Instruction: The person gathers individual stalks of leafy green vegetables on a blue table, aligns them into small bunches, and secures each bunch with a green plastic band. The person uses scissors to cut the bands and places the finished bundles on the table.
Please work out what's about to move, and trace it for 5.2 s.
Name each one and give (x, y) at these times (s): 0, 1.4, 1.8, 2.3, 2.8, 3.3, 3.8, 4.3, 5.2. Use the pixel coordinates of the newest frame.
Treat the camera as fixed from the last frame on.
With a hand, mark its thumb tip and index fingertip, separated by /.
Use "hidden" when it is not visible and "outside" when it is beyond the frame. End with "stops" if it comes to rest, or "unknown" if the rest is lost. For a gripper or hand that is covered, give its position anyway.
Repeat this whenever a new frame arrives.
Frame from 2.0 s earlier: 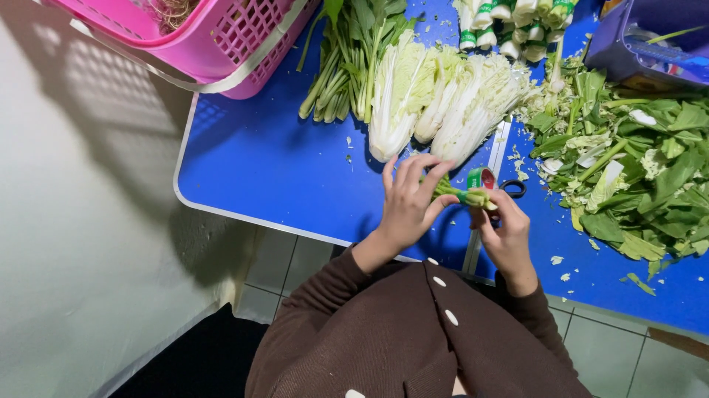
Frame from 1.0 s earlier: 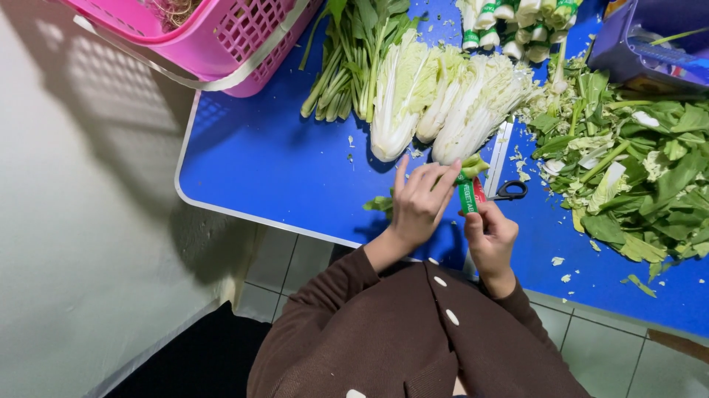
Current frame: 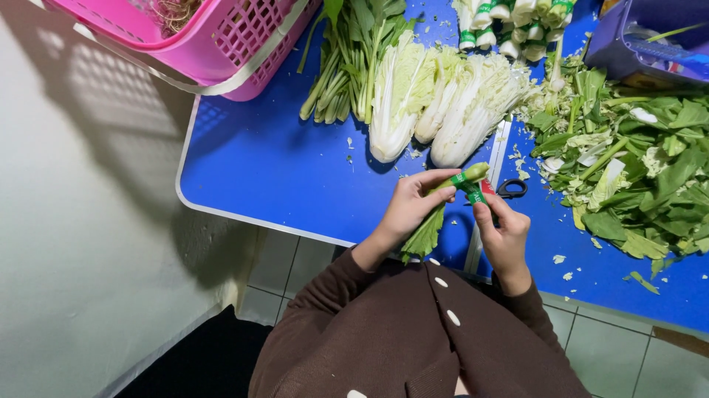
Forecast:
bunch of leafy green stalks: (436, 210) (449, 195) (455, 194) (464, 179) (450, 204) (450, 202) (441, 206) (438, 178) (439, 182)
roll of green printed tape: (481, 196) (482, 191) (487, 200) (497, 185) (495, 183) (500, 187) (487, 197) (472, 194) (489, 186)
left hand: (455, 189)/(459, 168) (465, 205)/(468, 189) (473, 193)/(488, 183) (458, 184)/(466, 155) (462, 192)/(460, 166) (468, 197)/(475, 174) (468, 191)/(464, 183) (444, 177)/(446, 168) (460, 180)/(454, 172)
right hand: (478, 199)/(472, 196) (476, 207)/(484, 196) (479, 204)/(489, 195) (487, 201)/(488, 191) (490, 197)/(490, 186) (490, 197)/(494, 186) (478, 202)/(481, 197) (473, 208)/(473, 200) (483, 202)/(478, 191)

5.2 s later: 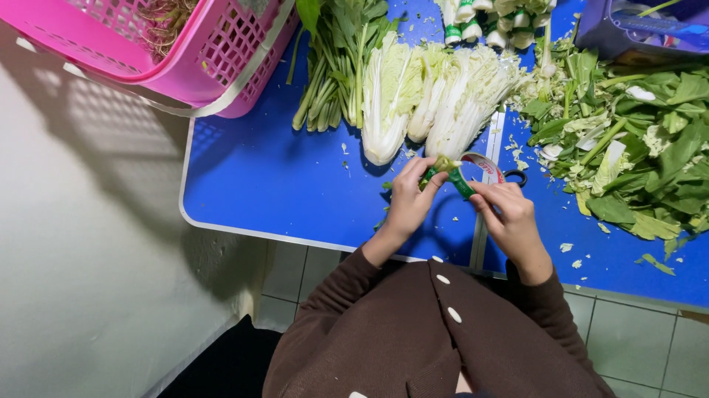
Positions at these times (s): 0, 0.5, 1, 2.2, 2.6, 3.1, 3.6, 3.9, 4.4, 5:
bunch of leafy green stalks: (428, 177) (429, 203) (418, 211) (420, 212) (418, 204) (426, 221) (427, 222) (430, 206) (424, 181) (439, 195)
roll of green printed tape: (477, 177) (471, 195) (463, 183) (465, 187) (457, 161) (474, 176) (475, 175) (454, 162) (429, 145) (456, 168)
black-handled scissors: (508, 182) (508, 182) (500, 197) (504, 208) (513, 220) (452, 231) (453, 225) (453, 225) (472, 227) (486, 216)
left hand: (448, 173)/(442, 165) (453, 184)/(456, 184) (433, 174)/(436, 172) (430, 174)/(437, 173) (416, 163)/(422, 156) (436, 180)/(444, 171) (437, 181)/(446, 175) (436, 182)/(441, 173) (434, 182)/(428, 169) (450, 199)/(447, 182)
right hand: (473, 193)/(467, 182) (488, 204)/(476, 200) (499, 222)/(505, 196) (509, 218)/(511, 194) (496, 246)/(497, 206) (451, 253)/(462, 228) (449, 239)/(469, 224) (442, 245)/(455, 200) (443, 244)/(471, 211) (457, 230)/(484, 205)

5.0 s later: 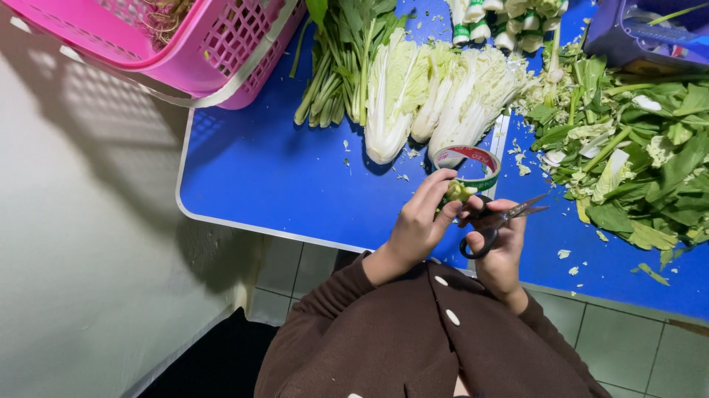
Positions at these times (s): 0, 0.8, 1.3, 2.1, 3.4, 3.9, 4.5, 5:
bunch of leafy green stalks: (450, 197) (474, 52) (499, 21) outside stops
roll of green printed tape: (465, 169) (515, 194) (515, 200) (511, 199) (500, 211) stops
black-handled scissors: (495, 220) (536, 225) (558, 222) (489, 220) (481, 225) (466, 230) stops
bunch of leafy green stalks: hidden hidden hidden hidden (327, 85) (492, 195) (515, 196) (501, 201)
left hand: (459, 201)/(457, 183) (485, 118)/(492, 101) outside (373, 108)/(364, 89) (311, 121)/(311, 109) (470, 257)/(467, 258) (368, 77)/(346, 75) (358, 101)/(355, 105)
right hand: (464, 232)/(492, 208) (521, 221)/(535, 211) (526, 231)/(528, 215) (499, 229)/(497, 210) (494, 229)/(508, 207) (480, 228)/(474, 212) (498, 221)/(500, 203) (489, 225)/(486, 208)

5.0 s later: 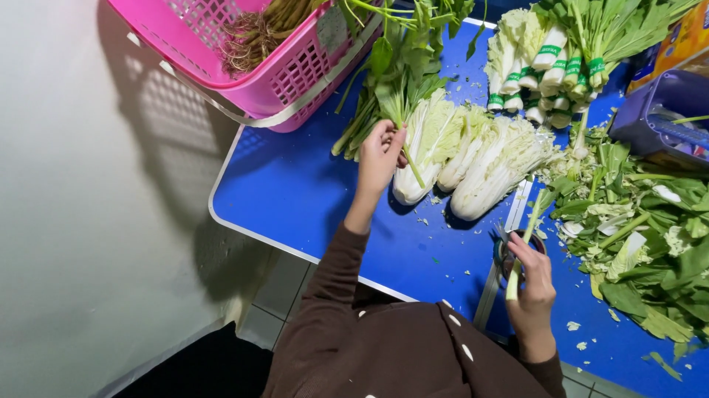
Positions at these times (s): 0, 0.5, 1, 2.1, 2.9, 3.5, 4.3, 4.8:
bunch of leafy green stalks: (526, 241) (503, 233) (508, 267) (505, 252) (500, 242) (521, 244) (533, 246) (529, 243)
left hand: (407, 132)/(403, 135) (480, 204)/(486, 207) (508, 263)/(519, 253) (506, 251)/(497, 244) (505, 252)/(499, 239) (446, 182)/(446, 161) (398, 114)/(403, 103) (415, 112)/(395, 91)
right hand: (511, 262)/(511, 244) (469, 248)/(476, 230) (496, 256)/(501, 270) (511, 256)/(513, 235) (500, 245)/(504, 233) (523, 256)/(522, 256) (538, 255)/(535, 254) (527, 255)/(525, 251)

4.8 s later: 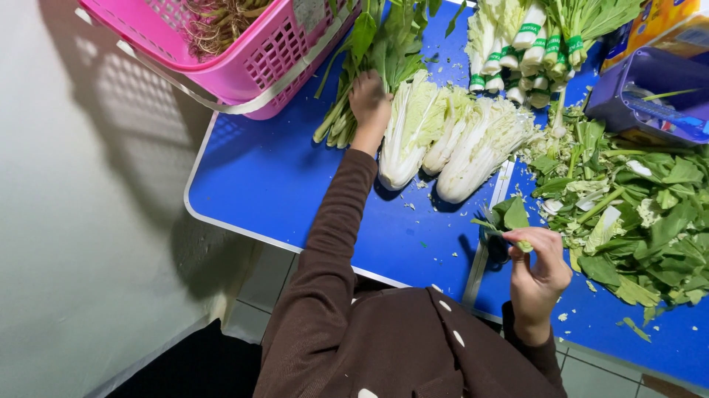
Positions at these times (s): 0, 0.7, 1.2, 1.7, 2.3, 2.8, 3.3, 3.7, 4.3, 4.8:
bunch of leafy green stalks: (512, 229) (508, 229) (468, 227) (480, 231) (481, 245) (471, 229) (479, 233) (472, 231) (475, 233) (494, 239)
left hand: (393, 98)/(372, 77) (370, 85)/(361, 76) (455, 190)/(442, 159) (465, 226)/(468, 196) (471, 241)/(475, 239) (470, 233)/(473, 228) (370, 120)/(368, 111) (313, 84)/(314, 80) (350, 122)/(349, 116) (460, 224)/(469, 208)
right hand: (510, 241)/(509, 237) (503, 240)/(504, 236) (455, 234)/(458, 219) (470, 237)/(468, 234) (470, 237)/(478, 224) (480, 227)/(480, 210) (492, 229)/(496, 215) (476, 236)/(484, 219) (477, 233)/(484, 219) (482, 233)/(496, 219)

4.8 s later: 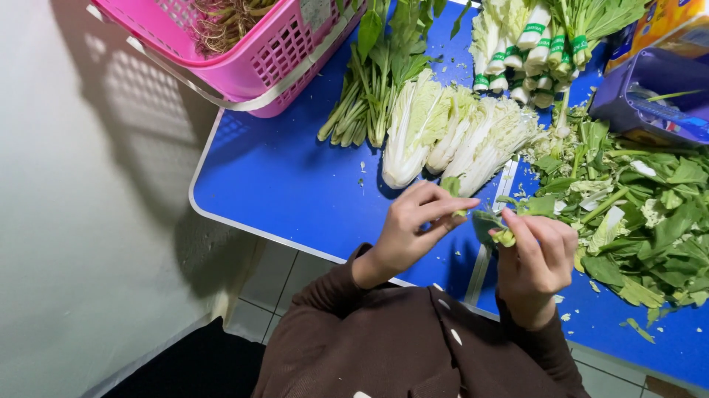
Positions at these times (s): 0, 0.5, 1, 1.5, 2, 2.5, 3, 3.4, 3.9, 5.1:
bunch of leafy green stalks: (501, 230) (499, 233) (502, 224) (532, 230) (539, 237) (536, 238) (534, 236) (531, 236) (522, 236) (488, 233)
left hand: (466, 215)/(476, 199) (493, 225)/(502, 217) (498, 226)/(507, 214) (453, 170)/(459, 149) (356, 126)/(351, 108) (379, 139)/(374, 124) (348, 92)/(353, 82) (318, 127)/(323, 95) (348, 124)/(345, 111) (479, 224)/(479, 213)
right hand: (489, 224)/(503, 210) (495, 222)/(507, 204) (501, 222)/(517, 193) (546, 234)/(545, 211) (550, 239)/(549, 219) (545, 237)/(544, 219) (541, 235)/(542, 218) (537, 235)/(538, 219) (530, 236)/(528, 219) (494, 230)/(487, 215)

